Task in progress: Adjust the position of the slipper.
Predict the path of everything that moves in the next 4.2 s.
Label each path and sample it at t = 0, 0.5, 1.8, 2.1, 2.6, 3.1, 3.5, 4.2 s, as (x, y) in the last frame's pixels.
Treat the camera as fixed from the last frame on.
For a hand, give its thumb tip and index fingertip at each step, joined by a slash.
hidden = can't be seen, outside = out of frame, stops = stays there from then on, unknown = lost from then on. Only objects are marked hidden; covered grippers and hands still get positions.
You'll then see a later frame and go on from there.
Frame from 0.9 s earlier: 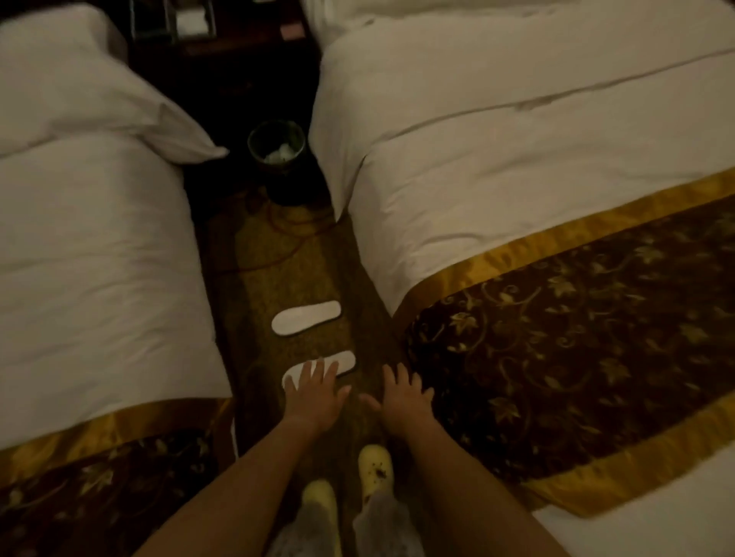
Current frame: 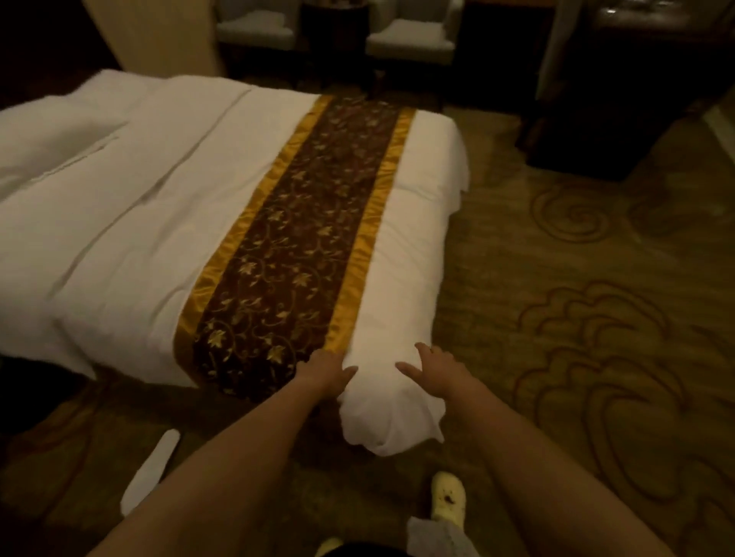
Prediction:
left hand: (355, 365)/(344, 350) (505, 308)/(484, 300) (545, 125)/(531, 127) (530, 103)/(517, 109) (505, 68)/(494, 76) (478, 52)/(469, 60) (443, 48)/(436, 57) (381, 41)/(376, 52)
right hand: (396, 362)/(417, 342) (554, 299)/(565, 293) (581, 133)/(586, 138) (564, 103)/(567, 108) (538, 60)/(538, 66) (503, 43)/(502, 48) (460, 36)/(457, 43) (383, 27)/(375, 33)

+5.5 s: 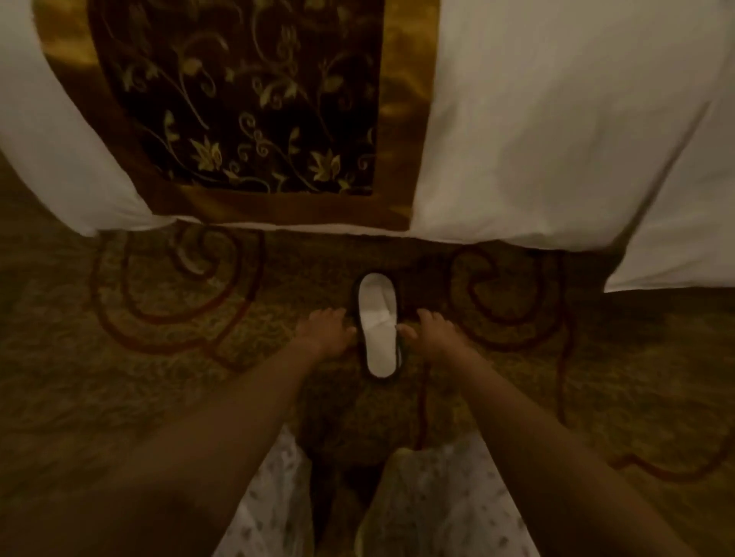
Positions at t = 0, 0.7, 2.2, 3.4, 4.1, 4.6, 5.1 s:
white slipper with dark trim: (379, 325) (378, 322) (412, 322) (412, 322) (371, 314) (386, 312) (407, 315)
left hand: (354, 327)/(342, 310) (364, 322)/(351, 313) (350, 304)/(365, 292) (332, 323)/(326, 308) (351, 284)/(351, 265) (366, 305)/(367, 296) (402, 324)/(384, 310)
right hand: (393, 323)/(418, 310) (372, 332)/(399, 322) (362, 324)/(362, 324) (355, 319)/(368, 303) (372, 332)/(382, 289) (408, 302)/(423, 287) (418, 317)/(428, 309)

